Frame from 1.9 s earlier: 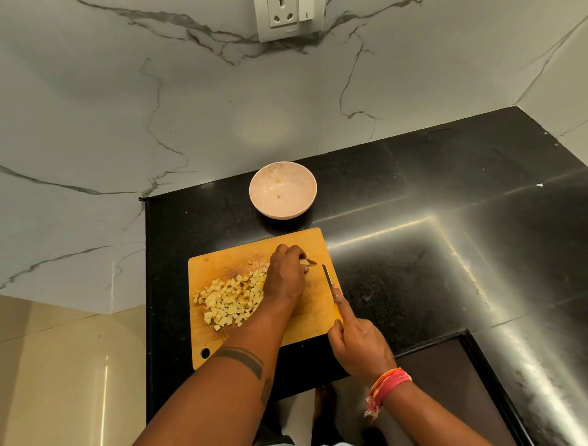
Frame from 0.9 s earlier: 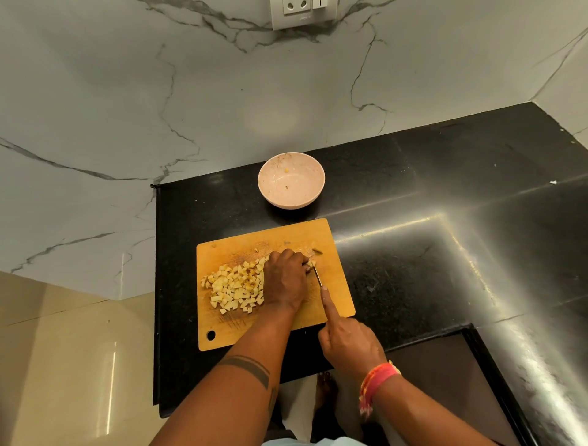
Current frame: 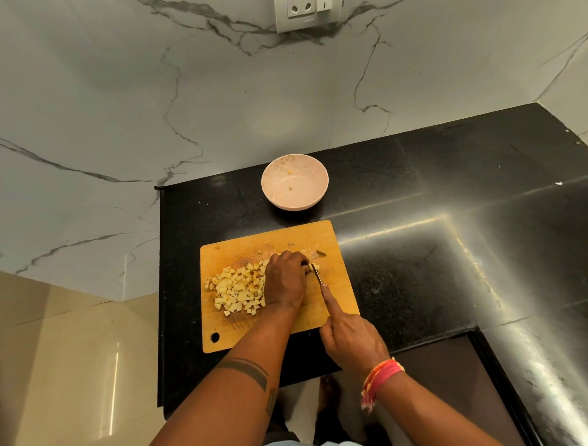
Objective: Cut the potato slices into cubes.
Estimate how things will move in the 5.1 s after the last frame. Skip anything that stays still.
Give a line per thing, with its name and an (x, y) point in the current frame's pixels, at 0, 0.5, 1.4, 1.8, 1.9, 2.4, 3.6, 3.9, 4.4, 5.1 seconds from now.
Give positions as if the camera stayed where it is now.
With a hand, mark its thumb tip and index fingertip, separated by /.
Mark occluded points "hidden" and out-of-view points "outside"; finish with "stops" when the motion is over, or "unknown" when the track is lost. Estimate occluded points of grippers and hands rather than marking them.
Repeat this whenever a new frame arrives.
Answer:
yellow-handled knife: (324, 291) (323, 295) (347, 295) (338, 292) (332, 291) (321, 287) (338, 276) (334, 269) (338, 281) (330, 283)
left hand: (305, 263)/(305, 260) (305, 263)/(303, 260) (324, 269)/(313, 258) (312, 271)/(311, 257) (312, 272)/(309, 259) (308, 269)/(307, 265) (320, 253)/(322, 246) (323, 249)/(321, 247) (322, 250)/(321, 249) (316, 249)/(315, 248)
right hand: (327, 320)/(326, 279) (326, 328)/(325, 285) (347, 324)/(348, 283) (341, 318)/(340, 278) (336, 319)/(334, 278) (325, 319)/(323, 277) (335, 304)/(340, 267) (331, 297)/(337, 259) (337, 312)/(343, 271) (333, 314)/(334, 274)

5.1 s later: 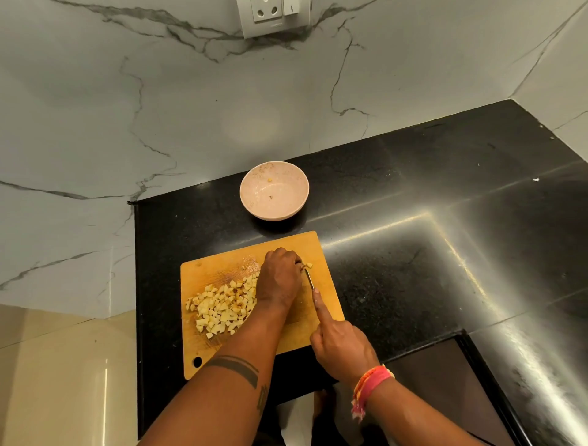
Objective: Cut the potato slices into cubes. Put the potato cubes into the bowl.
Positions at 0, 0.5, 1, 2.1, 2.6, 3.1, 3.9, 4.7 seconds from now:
yellow-handled knife: (315, 294) (322, 286) (310, 288) (317, 293) (351, 274) (346, 271) stops
bunch of potato cubes: (224, 305) (224, 305) (224, 305) (224, 305) (224, 305) (256, 297) (256, 291) (276, 271)
left hand: (299, 260)/(298, 258) (286, 265)/(284, 260) (264, 278)/(264, 271) (266, 283)/(268, 279) (320, 284)/(323, 279) (251, 315)/(244, 292) (234, 309)/(231, 272) (265, 289)/(261, 260)
right hand: (319, 329)/(319, 286) (323, 319)/(326, 277) (308, 323)/(312, 280) (328, 317)/(316, 287) (359, 302)/(362, 275) (268, 325)/(278, 281) (256, 309)/(257, 269) (270, 286)/(265, 273)

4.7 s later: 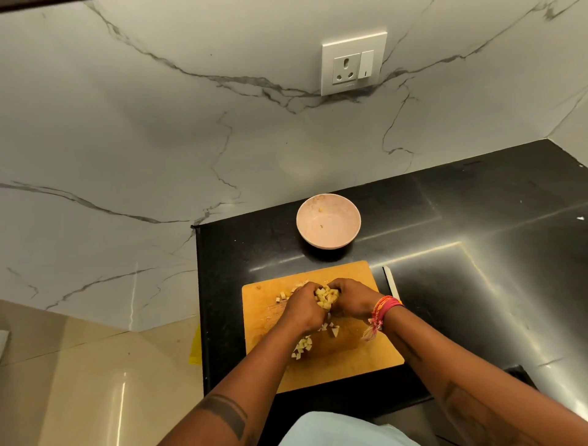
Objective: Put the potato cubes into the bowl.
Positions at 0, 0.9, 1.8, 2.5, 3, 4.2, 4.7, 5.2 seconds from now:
bunch of potato cubes: (326, 296) (331, 219) (297, 332) (297, 332) (297, 332) (317, 314) (312, 313) (311, 312)
left hand: (326, 315)/(320, 287) (334, 230)/(329, 217) (286, 281)/(296, 274) (261, 320)/(267, 303) (252, 329)/(257, 314) (294, 346)/(288, 306) (282, 328)/(281, 307) (306, 339)/(285, 300)
right hand: (331, 312)/(324, 299) (338, 231)/(335, 224) (317, 281)/(308, 278) (283, 311)/(278, 299) (268, 305)/(266, 300) (317, 344)/(329, 313) (317, 362)/(325, 316) (342, 303)/(338, 289)

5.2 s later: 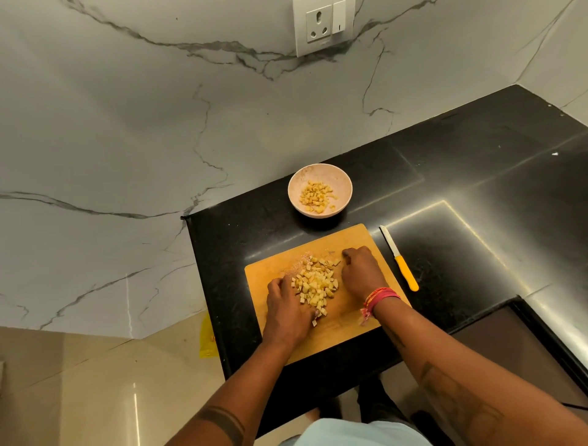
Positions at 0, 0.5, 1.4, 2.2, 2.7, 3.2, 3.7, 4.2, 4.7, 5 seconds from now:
bunch of potato cubes: (315, 283) (312, 291) (318, 286) (317, 287) (314, 281) (327, 260) (337, 213) (328, 187) (324, 191) (324, 191)
left hand: (316, 305)/(290, 272) (298, 298)/(292, 269) (318, 313)/(298, 265) (330, 310)/(302, 266) (317, 291)/(305, 272) (327, 268)/(317, 254) (339, 228)/(327, 216) (315, 182)/(311, 173) (314, 175)/(314, 173) (315, 192)/(315, 196)
right hand: (346, 266)/(339, 254) (324, 272)/(308, 255) (336, 298)/(324, 258) (329, 304)/(309, 264) (321, 293)/(313, 272) (335, 270)/(328, 259) (346, 229)/(338, 218) (336, 184)/(331, 181) (329, 174)/(323, 168) (326, 191)/(322, 191)

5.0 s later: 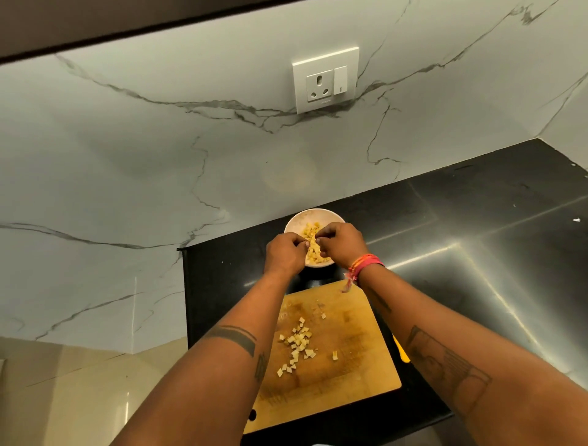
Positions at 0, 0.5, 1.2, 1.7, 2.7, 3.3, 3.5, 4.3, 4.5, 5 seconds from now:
bunch of potato cubes: (313, 244) (313, 244) (295, 353) (294, 353) (292, 354) (293, 353) (288, 357) (286, 353) (289, 347) (299, 336)
left hand: (307, 246)/(307, 248) (283, 331)/(286, 323) (284, 366)/(278, 328) (286, 360)/(285, 329) (294, 378)/(286, 335) (284, 376)/(281, 334) (283, 372)/(282, 337) (284, 364)/(283, 340) (283, 361)/(284, 337) (290, 333)/(297, 328)
right hand: (318, 245)/(315, 244) (329, 314)/(322, 309) (321, 345)/(312, 321) (320, 337)/(316, 322) (300, 367)/(295, 333) (307, 360)/(299, 331) (297, 359)/(290, 335) (288, 359)/(287, 341) (293, 356)/(290, 337) (308, 342)/(298, 331)

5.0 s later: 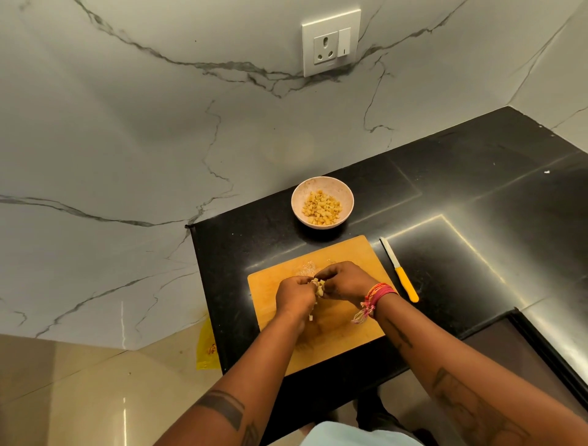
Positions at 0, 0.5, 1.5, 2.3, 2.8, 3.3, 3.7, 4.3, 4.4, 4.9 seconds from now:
bunch of potato cubes: (318, 287) (329, 207) (322, 207) stops
left hand: (311, 282)/(317, 278) (325, 202)/(321, 201) (303, 262)/(309, 258) (297, 307)/(302, 301) (302, 305)/(304, 301) (324, 234)/(327, 232) (321, 196)/(327, 189) (306, 230)/(315, 226) (303, 246)/(312, 243) (291, 297)/(302, 298)
right hand: (328, 289)/(317, 282) (341, 209)/(330, 202) (323, 263)/(316, 265) (309, 308)/(305, 304) (309, 306)/(307, 304) (334, 236)/(328, 233) (330, 189)/(330, 186) (327, 220)/(324, 218) (323, 235)/(321, 234) (308, 314)/(303, 307)

